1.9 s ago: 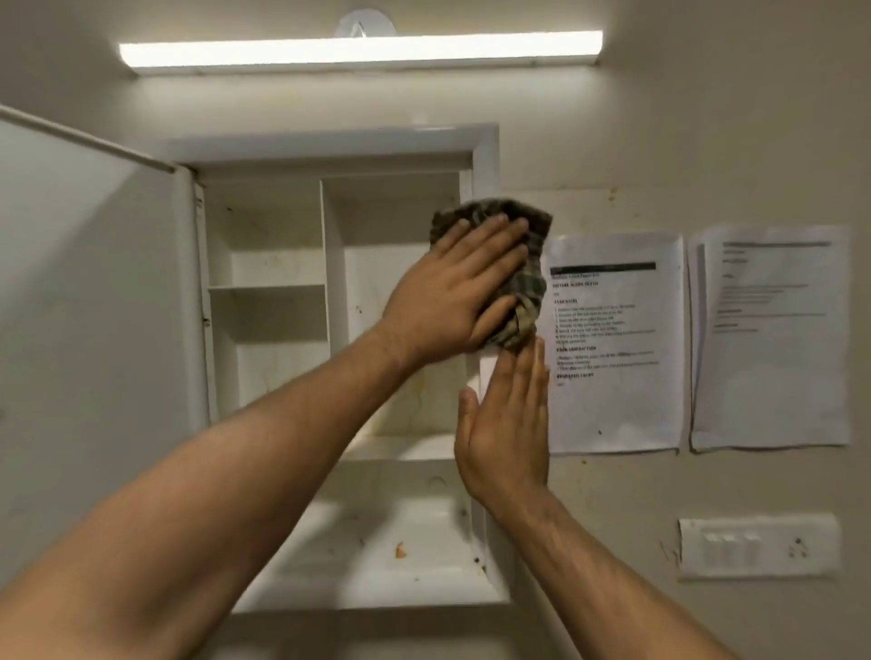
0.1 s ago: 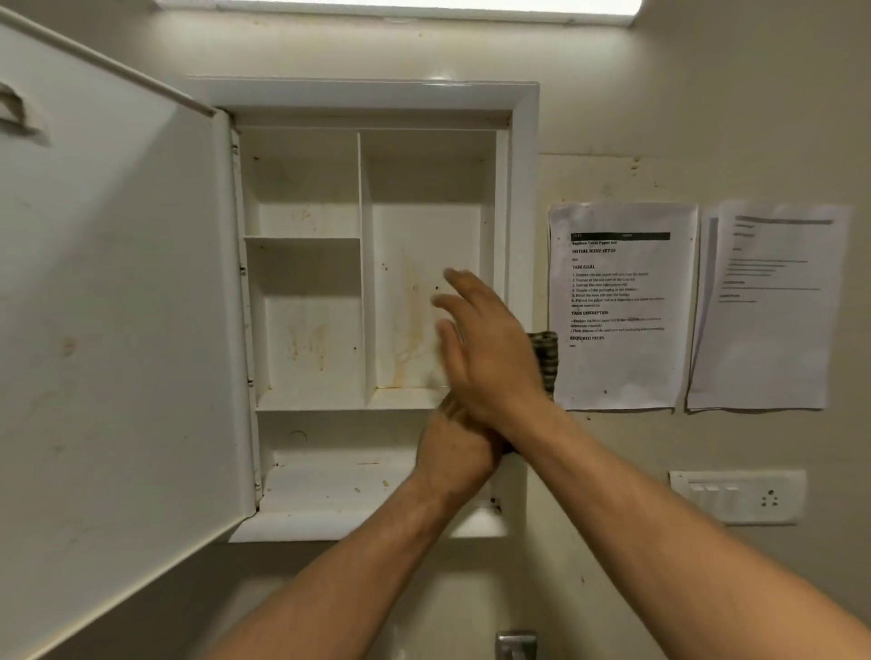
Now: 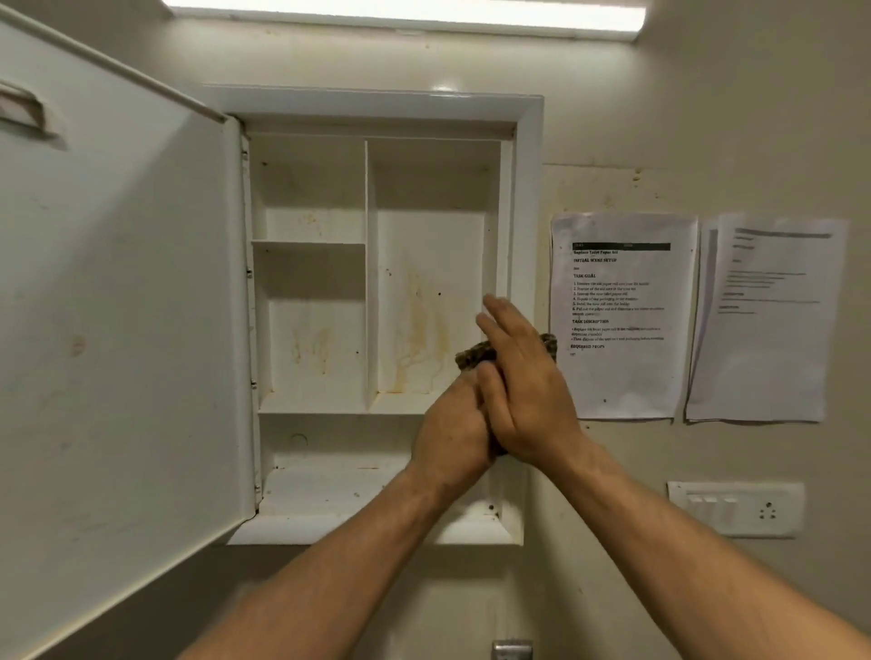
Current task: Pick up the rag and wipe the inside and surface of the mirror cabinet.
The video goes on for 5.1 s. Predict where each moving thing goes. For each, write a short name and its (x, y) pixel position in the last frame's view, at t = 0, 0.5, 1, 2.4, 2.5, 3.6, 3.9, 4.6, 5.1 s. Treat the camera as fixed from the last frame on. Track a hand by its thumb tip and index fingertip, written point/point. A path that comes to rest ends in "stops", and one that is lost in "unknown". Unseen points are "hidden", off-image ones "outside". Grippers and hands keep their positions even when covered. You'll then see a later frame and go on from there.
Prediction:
dark checkered rag: (510, 365) (510, 263) (498, 414) (427, 208) (431, 200) (423, 217) (420, 234) (418, 334) (415, 391)
left hand: (515, 407)/(518, 373) (426, 287)/(434, 250) (385, 354)/(363, 293) (385, 299)/(360, 242) (381, 273)/(363, 216) (379, 254)/(366, 206) (380, 254)/(363, 206) (377, 320)/(365, 258) (380, 355)/(366, 296)
right hand: (484, 360)/(481, 316) (481, 284)/(482, 225) (491, 446)/(482, 389) (402, 223)/(413, 175) (408, 220)/(420, 179) (403, 248)/(424, 202) (395, 277)/(405, 225) (425, 344)/(396, 282) (431, 387)/(421, 383)

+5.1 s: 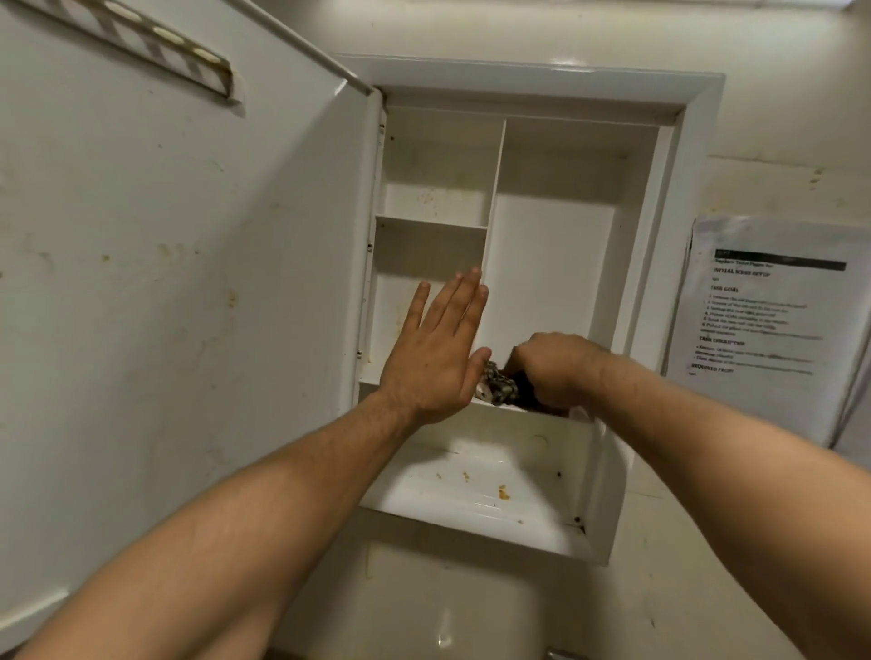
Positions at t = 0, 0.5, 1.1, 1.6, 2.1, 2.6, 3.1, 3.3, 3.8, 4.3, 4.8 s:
dark checkered rag: (509, 386) (489, 382) (500, 384) (507, 381) (498, 377) (523, 388) (549, 364) (526, 389) (488, 366) (474, 241) (443, 161)
left hand: (484, 346)/(477, 283) (477, 329)/(468, 272) (466, 333)/(452, 283) (487, 332)/(475, 279) (484, 338)/(479, 279) (436, 357)/(450, 309) (467, 342)/(468, 293) (462, 347)/(463, 297) (458, 356)/(458, 308) (500, 297)/(456, 203) (444, 189)/(457, 145)
right hand: (528, 386)/(515, 379) (482, 364)/(480, 358) (513, 382)/(514, 381) (524, 376)/(529, 374) (511, 383)/(506, 378) (544, 390)/(541, 377) (557, 342)/(555, 334) (542, 379)/(548, 386) (500, 365)/(498, 356) (468, 239)/(483, 208) (466, 162)/(474, 110)

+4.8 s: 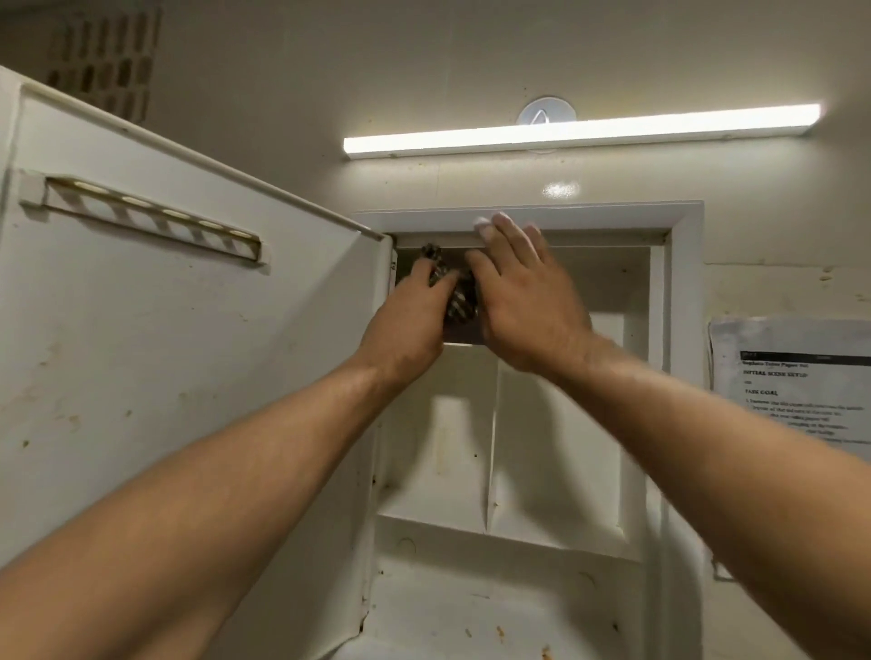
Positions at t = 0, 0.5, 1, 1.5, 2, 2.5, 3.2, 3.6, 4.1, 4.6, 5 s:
dark checkered rag: (449, 288) (444, 279) (462, 311) (467, 317) (473, 316) (445, 319) (452, 288) (452, 323) (472, 313) (446, 346) (430, 371)
left hand: (452, 312)/(461, 273) (451, 300)/(452, 294) (463, 317)/(458, 313) (468, 324)/(462, 321) (471, 334)/(469, 331) (449, 318)/(436, 311) (445, 285)/(443, 282) (464, 316)/(466, 298) (464, 313)/(462, 304) (442, 364)/(434, 349) (432, 387)/(431, 367)
right hand: (470, 290)/(473, 246) (457, 302)/(463, 234) (472, 301)/(463, 237) (472, 305)/(461, 255) (485, 304)/(473, 245) (491, 310)/(474, 245) (488, 312)/(470, 249) (486, 313)/(470, 254) (488, 313)/(475, 246) (478, 307)/(482, 256) (471, 354)/(478, 301)

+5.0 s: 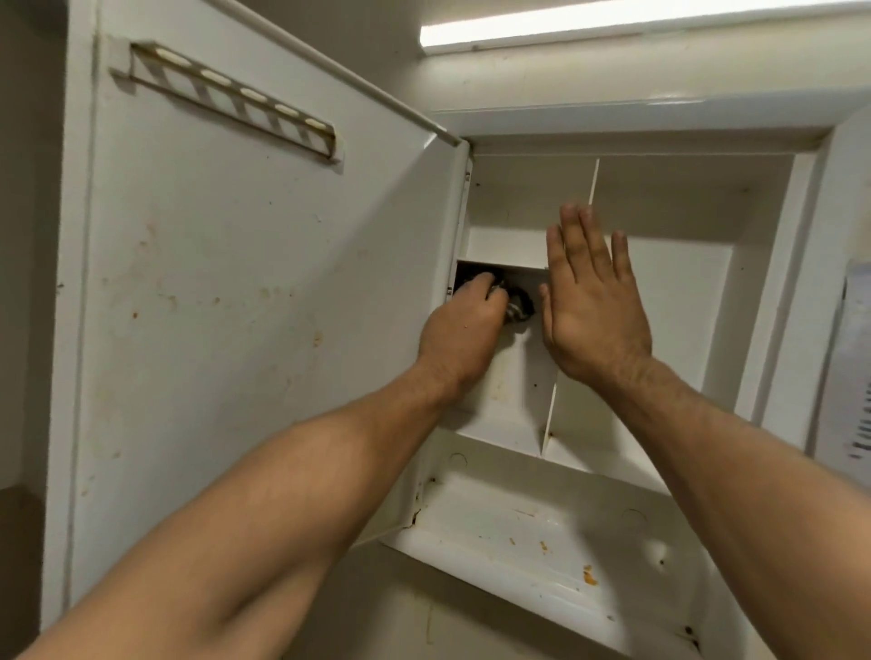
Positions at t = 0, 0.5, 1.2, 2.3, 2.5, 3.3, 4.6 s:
dark checkered rag: (498, 294) (500, 291) (499, 295) (514, 349) (490, 345) (508, 394) (522, 428)
left hand: (499, 311)/(499, 291) (497, 306)/(491, 285) (513, 305)/(510, 287) (517, 395)/(532, 327) (497, 374)/(490, 313) (501, 403)/(508, 392) (520, 422)/(520, 417)
right hand: (546, 277)/(561, 218) (548, 284)/(557, 226) (554, 288)/(556, 230) (554, 288)/(556, 232) (553, 289)/(557, 231) (551, 309)/(560, 248) (552, 321)/(556, 271)

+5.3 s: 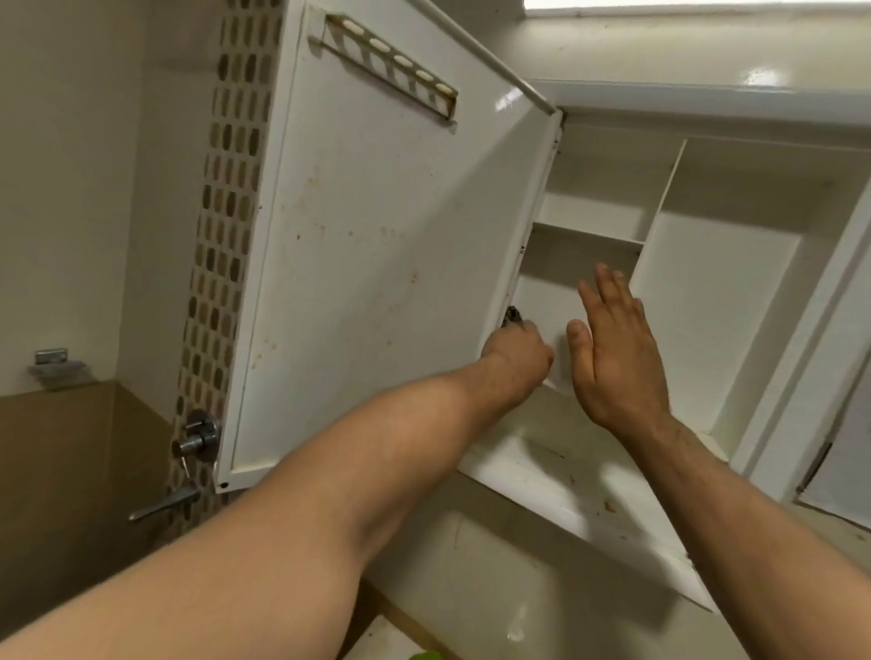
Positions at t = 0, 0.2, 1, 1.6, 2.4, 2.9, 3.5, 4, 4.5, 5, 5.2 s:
dark checkered rag: (513, 320) (503, 333) (536, 357) (557, 373) (576, 449) (642, 484) (489, 395) (622, 451) (499, 414) (630, 489) (595, 471)
left hand: (522, 359)/(527, 346) (539, 364)/(538, 359) (556, 376)/(547, 368) (564, 391)/(562, 395) (574, 458)/(574, 419) (543, 476)/(545, 462) (477, 459)/(479, 427) (495, 472)/(498, 442) (492, 464)/(491, 426) (493, 482)/(490, 446) (490, 479)/(488, 443)
right hand: (579, 321)/(586, 279) (590, 327)/(597, 286) (622, 367)/(624, 334) (602, 379)/(609, 334) (594, 457)/(589, 434) (624, 469)/(655, 471) (498, 417)/(487, 408) (630, 470)/(637, 471) (511, 429)/(511, 431) (668, 501)/(674, 521) (603, 483)/(616, 504)

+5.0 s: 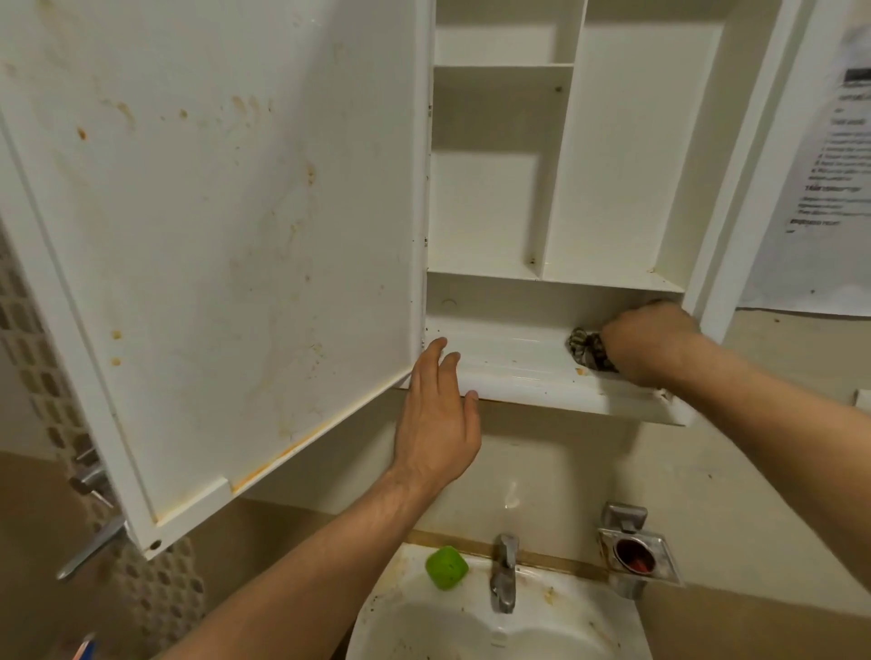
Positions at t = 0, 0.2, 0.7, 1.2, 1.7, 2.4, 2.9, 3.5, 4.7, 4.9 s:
dark checkered rag: (593, 348) (558, 344) (523, 358) (486, 367) (536, 369) (519, 355) (440, 376) (474, 388) (536, 424) (619, 401)
left hand: (467, 391)/(453, 356) (464, 389)/(450, 354) (453, 388)/(443, 344) (455, 380)/(448, 349) (443, 376)/(440, 345) (446, 410)/(442, 358) (423, 446)/(415, 390) (443, 441)/(440, 385) (475, 436)/(495, 372) (470, 434)/(493, 374)
right hand: (631, 347)/(639, 363) (568, 352)/(585, 367) (523, 372)/(519, 356) (486, 383)/(472, 356) (519, 405)/(523, 360) (535, 365)/(533, 353) (445, 406)/(427, 380) (474, 428)/(458, 382) (552, 455)/(532, 415) (617, 434)/(641, 376)

